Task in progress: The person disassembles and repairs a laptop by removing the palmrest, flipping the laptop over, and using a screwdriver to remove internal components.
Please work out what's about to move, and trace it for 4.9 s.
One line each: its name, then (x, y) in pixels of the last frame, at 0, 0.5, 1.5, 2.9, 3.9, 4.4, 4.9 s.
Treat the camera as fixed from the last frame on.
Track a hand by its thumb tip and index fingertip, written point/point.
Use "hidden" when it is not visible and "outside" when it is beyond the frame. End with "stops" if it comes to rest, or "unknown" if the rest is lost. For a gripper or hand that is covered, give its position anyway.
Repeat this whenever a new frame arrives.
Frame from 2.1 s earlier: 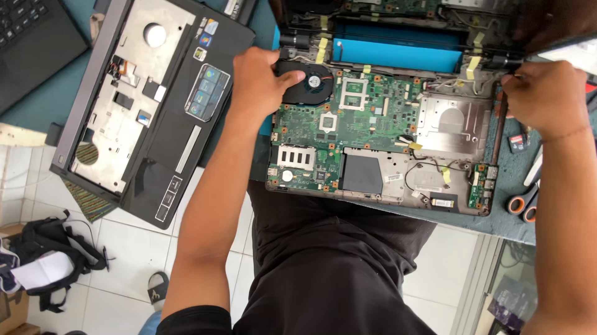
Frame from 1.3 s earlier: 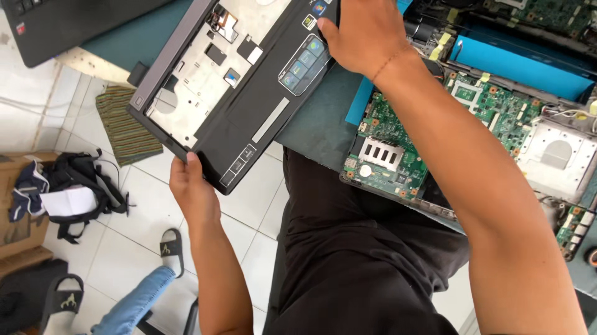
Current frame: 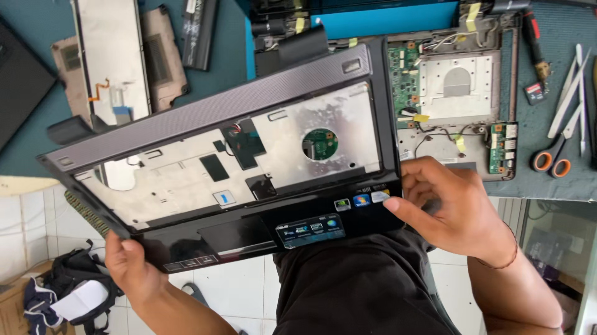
black laptop palmrest with silver keyboard tray: (243, 167) (363, 142) (395, 111) (390, 111) stops
left hand: (127, 244)/(125, 214) (226, 191)/(224, 160) (263, 135)/(270, 112) (267, 138)/(261, 111) (269, 134)/(259, 112) (264, 128)/(251, 104) (267, 131)/(254, 108)
right hand: (389, 204)/(400, 178) (499, 171)/(506, 165) (529, 131)/(536, 126) (512, 132)/(526, 124) (515, 128)/(534, 114) (521, 130)/(544, 106) (505, 131)/(528, 109)

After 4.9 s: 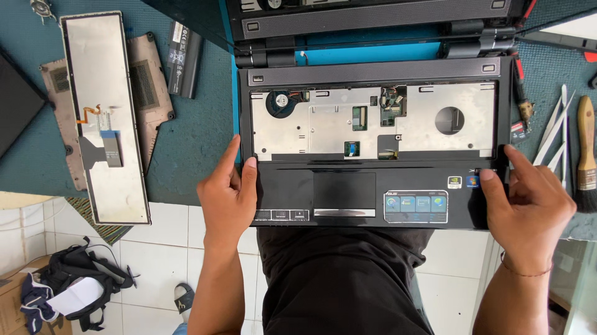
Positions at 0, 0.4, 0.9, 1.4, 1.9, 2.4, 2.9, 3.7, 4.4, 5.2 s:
left hand: (251, 162)/(239, 138) (250, 161)/(239, 138) (250, 160)/(239, 138) (255, 161)/(243, 137) (255, 160)/(244, 139) (246, 131)/(243, 128) (246, 129)/(245, 130) (274, 54)/(226, 59) (269, 61)/(211, 36) (296, 216)/(292, 216)
right hand: (488, 169)/(511, 149) (491, 167)/(509, 150) (493, 163)/(511, 148) (495, 150)/(503, 133) (489, 147)/(504, 126) (430, 74)/(455, 46) (424, 81)/(453, 46) (296, 116)/(302, 67) (301, 118)/(304, 70) (411, 214)/(414, 217)

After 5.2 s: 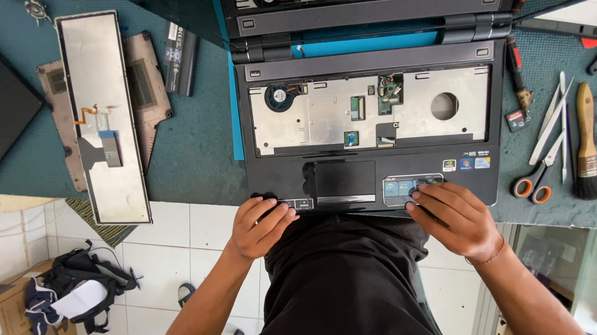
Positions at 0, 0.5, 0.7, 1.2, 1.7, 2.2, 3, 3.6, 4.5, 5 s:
left hand: (295, 213)/(291, 213) (301, 215)/(297, 215) (338, 220)/(343, 216) (367, 215)/(362, 207) (385, 145)/(378, 144) (383, 148)/(378, 143) (377, 149)/(377, 146) (373, 140)/(372, 137) stops
right hand: (409, 207)/(413, 210) (405, 210)/(407, 214) (373, 218)/(372, 221) (375, 208)/(383, 191) (391, 158)/(396, 143) (393, 157)/(395, 145) (394, 157)/(396, 148) (393, 157)/(394, 143) stops

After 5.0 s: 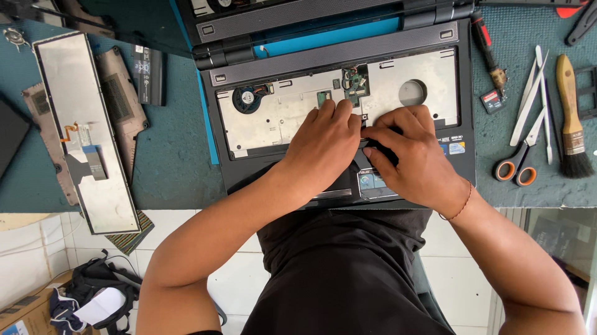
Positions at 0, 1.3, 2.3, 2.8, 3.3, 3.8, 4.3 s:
left hand: (346, 132)/(345, 127) (347, 148)/(349, 137) (348, 144)/(350, 135) (347, 142)/(350, 137) (347, 145)/(349, 138) (348, 150)/(348, 139) (358, 163)/(349, 138)

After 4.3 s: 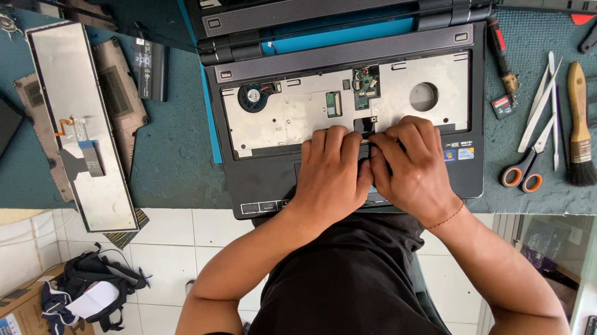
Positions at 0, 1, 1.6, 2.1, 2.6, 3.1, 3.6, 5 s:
left hand: (366, 166)/(358, 140) (300, 218)/(290, 194) (269, 214)/(265, 220) (221, 178)/(215, 163) (222, 143)/(223, 141) (210, 90)/(209, 82) (213, 58)/(211, 65) (228, 66)/(217, 49)
right hand: (378, 145)/(373, 140) (410, 211)/(420, 177) (435, 195)/(436, 204) (498, 142)/(499, 134) (486, 129)/(483, 130) (488, 36)/(486, 28) (486, 22)/(497, 31) (499, 14)/(501, 47)

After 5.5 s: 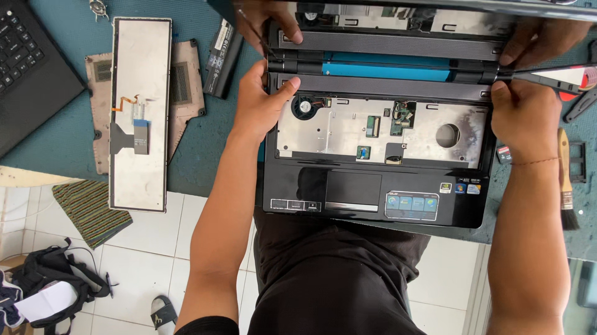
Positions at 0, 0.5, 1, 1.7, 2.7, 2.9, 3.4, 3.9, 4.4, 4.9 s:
black laptop palmrest with silver keyboard tray: (381, 147) (374, 143) (368, 143) (376, 148) (377, 188) hidden hidden hidden hidden hidden
black ASUS laptop: (384, 115) (376, 110) (370, 109) (379, 114) (425, 132) (439, 152) (429, 248) (434, 237) (422, 212) (392, 184)
left hand: (296, 78)/(289, 67) (293, 80)/(286, 65) (292, 79)/(285, 63) (294, 82)/(287, 64) (278, 78)/(259, 41) (267, 62)/(247, 22) (242, 121)/(223, 79) (272, 231)/(262, 206) (270, 230)/(267, 217) (262, 211)/(264, 206)
right hand: (499, 85)/(514, 112) (374, 115)/(376, 105) (327, 102)/(330, 101) (495, 96)/(498, 95) outside outside outside outside (580, 264)/outside (516, 242)/(531, 262)

